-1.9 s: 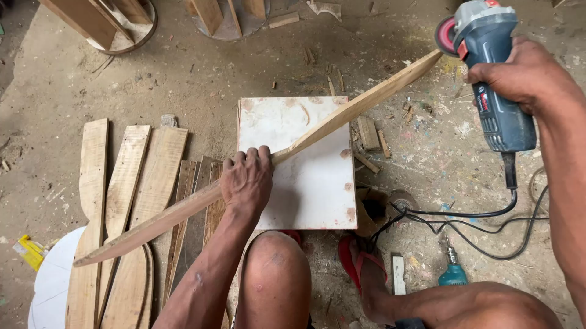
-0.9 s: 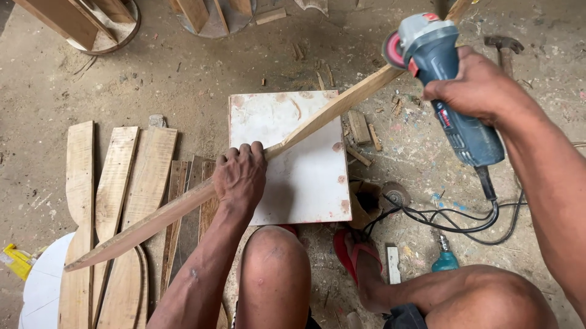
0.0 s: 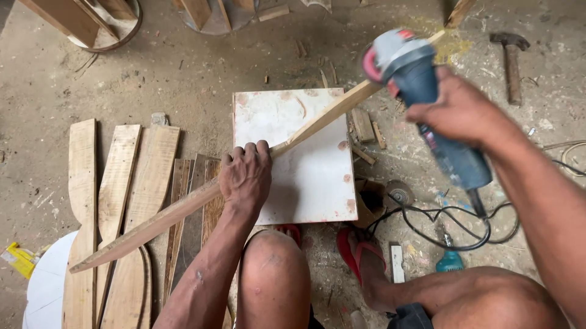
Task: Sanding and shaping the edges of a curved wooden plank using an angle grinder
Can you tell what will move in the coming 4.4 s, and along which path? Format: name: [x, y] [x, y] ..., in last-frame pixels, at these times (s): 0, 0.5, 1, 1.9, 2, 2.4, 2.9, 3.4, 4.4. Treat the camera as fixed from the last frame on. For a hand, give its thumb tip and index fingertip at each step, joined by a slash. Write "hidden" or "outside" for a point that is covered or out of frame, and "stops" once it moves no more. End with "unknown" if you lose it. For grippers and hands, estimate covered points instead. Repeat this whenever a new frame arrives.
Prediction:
curved wooden plank: [277, 151] [272, 152] [271, 155] [279, 157] [281, 155] [290, 158] [291, 160] stops
blue corded angle grinder: [430, 105] [509, 84] outside [472, 177] [452, 175] [421, 166] [418, 167] [414, 167] [419, 171]
left hand: [261, 155]/[255, 158] [266, 162]/[247, 155] [263, 173]/[246, 153] [268, 167]/[251, 151] [272, 165]/[256, 150] [269, 153]/[269, 154] [269, 155]/[268, 158] stops
right hand: [413, 114]/[416, 88] [499, 80]/[501, 71] outside/[574, 151] [460, 179]/[455, 150] [435, 177]/[437, 151] [403, 169]/[409, 146] [399, 169]/[411, 146] [390, 169]/[403, 144] [395, 172]/[406, 147]

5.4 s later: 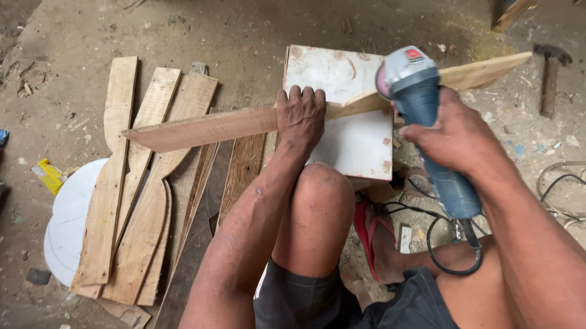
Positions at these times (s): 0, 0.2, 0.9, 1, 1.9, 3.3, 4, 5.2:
curved wooden plank: [333, 111] [332, 109] [323, 99] [319, 98] [329, 102] [320, 105] [325, 112] [328, 114]
blue corded angle grinder: [428, 130] [413, 137] [524, 106] [468, 107] [393, 118] [548, 87] [520, 100] [402, 144]
left hand: [312, 101]/[311, 106] [314, 114]/[311, 101] [313, 114]/[300, 89] [312, 115]/[296, 88] [317, 119]/[307, 95] [315, 115]/[300, 94] [321, 122]/[314, 131] [326, 128]/[312, 112]
right hand: [407, 131]/[425, 105] [388, 146]/[414, 106] [508, 109]/[517, 79] [447, 125]/[466, 88] [394, 141]/[391, 85] [532, 83]/[572, 56] [488, 118]/[517, 74] [391, 158]/[399, 117]

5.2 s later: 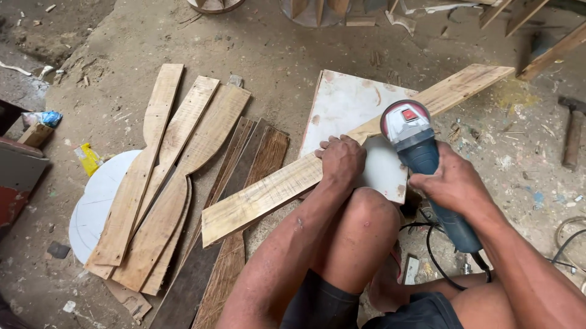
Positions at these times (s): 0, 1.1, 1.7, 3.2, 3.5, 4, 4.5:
curved wooden plank: [357, 136] [357, 128] [361, 133] [391, 104] [378, 110] [308, 143] [282, 142]
blue corded angle grinder: [428, 172] [540, 103] outside [452, 173] [457, 182] [520, 177] [531, 175]
left hand: [354, 148]/[343, 133] [342, 148]/[342, 130] [372, 156]/[351, 125] [403, 141]/[378, 96] [388, 144]/[366, 100] [307, 174]/[309, 126] [289, 168]/[284, 120]
right hand: [416, 184]/[428, 147] [525, 102]/[535, 96] outside [424, 177]/[442, 157] [432, 182]/[447, 163] [499, 175]/[518, 164] [513, 178]/[537, 155]

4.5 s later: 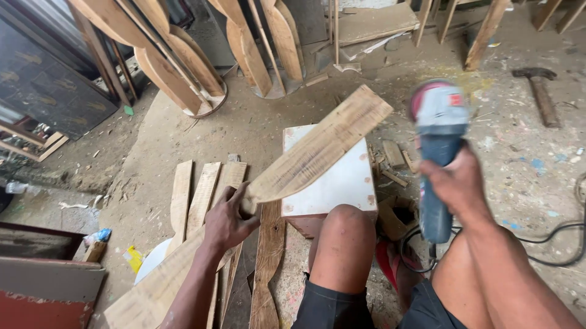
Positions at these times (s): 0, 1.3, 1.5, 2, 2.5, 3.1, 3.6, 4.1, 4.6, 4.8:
curved wooden plank: [250, 197] [132, 165] [171, 142] [323, 169] [326, 182] stops
blue corded angle grinder: [438, 160] [465, 169] [470, 168] [476, 169] [422, 172] [362, 188] [368, 184] [408, 159] [456, 142] [431, 160]
left hand: [260, 216]/[248, 181] [105, 134]/[84, 140] [175, 139]/[170, 142] [327, 177]/[332, 184] [313, 204]/[293, 176] [303, 193]/[301, 177] [299, 186]/[299, 180] [304, 196]/[299, 176] [306, 198]/[298, 174] [305, 187]/[304, 181]
right hand: [424, 167]/[436, 143] [456, 164]/[455, 158] [463, 161]/[462, 156] [467, 162]/[468, 153] [403, 181]/[413, 166] [356, 200]/[353, 169] [359, 196]/[364, 177] [396, 160]/[397, 154] [441, 138]/[450, 133] [412, 163]/[420, 148]

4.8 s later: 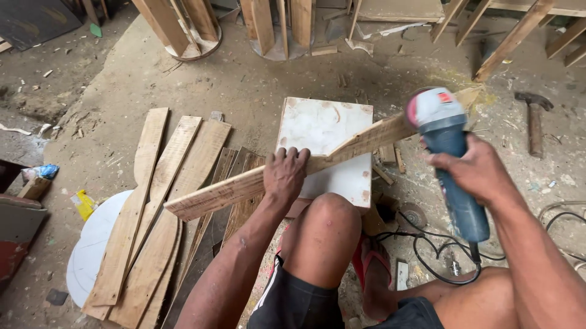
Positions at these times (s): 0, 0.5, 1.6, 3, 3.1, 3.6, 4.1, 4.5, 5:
blue corded angle grinder: [451, 163] [378, 185] [420, 155] [430, 141] [432, 143] [427, 146] [417, 152] [392, 169] [361, 182]
left hand: [298, 164]/[299, 158] [307, 169]/[308, 165] [307, 167]/[306, 170] [305, 167]/[304, 168] [304, 167]/[303, 168] [302, 171]/[303, 167] [301, 171]/[304, 168] [307, 169]/[305, 171] [308, 165]/[306, 173]
right hand: [432, 162]/[441, 146] [358, 192]/[376, 155] [405, 155]/[415, 145] [412, 136]/[417, 133] [413, 138]/[418, 133] [411, 142]/[420, 134] [400, 151]/[412, 141] [379, 174]/[392, 161] [352, 192]/[367, 171]

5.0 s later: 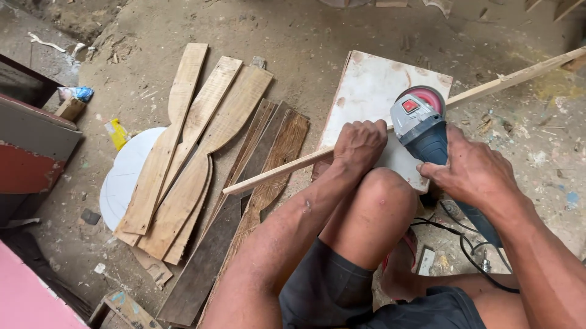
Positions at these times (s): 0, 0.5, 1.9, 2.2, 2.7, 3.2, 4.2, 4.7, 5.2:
curved wooden plank: [389, 125] [393, 127] [358, 116] [369, 114] [375, 116] [368, 114] [366, 114] stops
blue corded angle grinder: [440, 160] [523, 139] [549, 148] [511, 146] [493, 143] [497, 139] outside outside outside
left hand: [370, 127]/[366, 135] [367, 130]/[365, 134] [348, 127]/[354, 102] [358, 112]/[354, 110] [361, 115]/[359, 111] [348, 120]/[355, 115] [352, 118]/[351, 115] stops
right hand: [427, 169]/[449, 149] [500, 135]/[513, 121] [541, 132]/[537, 122] [500, 130]/[499, 122] [473, 131]/[477, 126] [459, 122]/[479, 126] outside outside outside

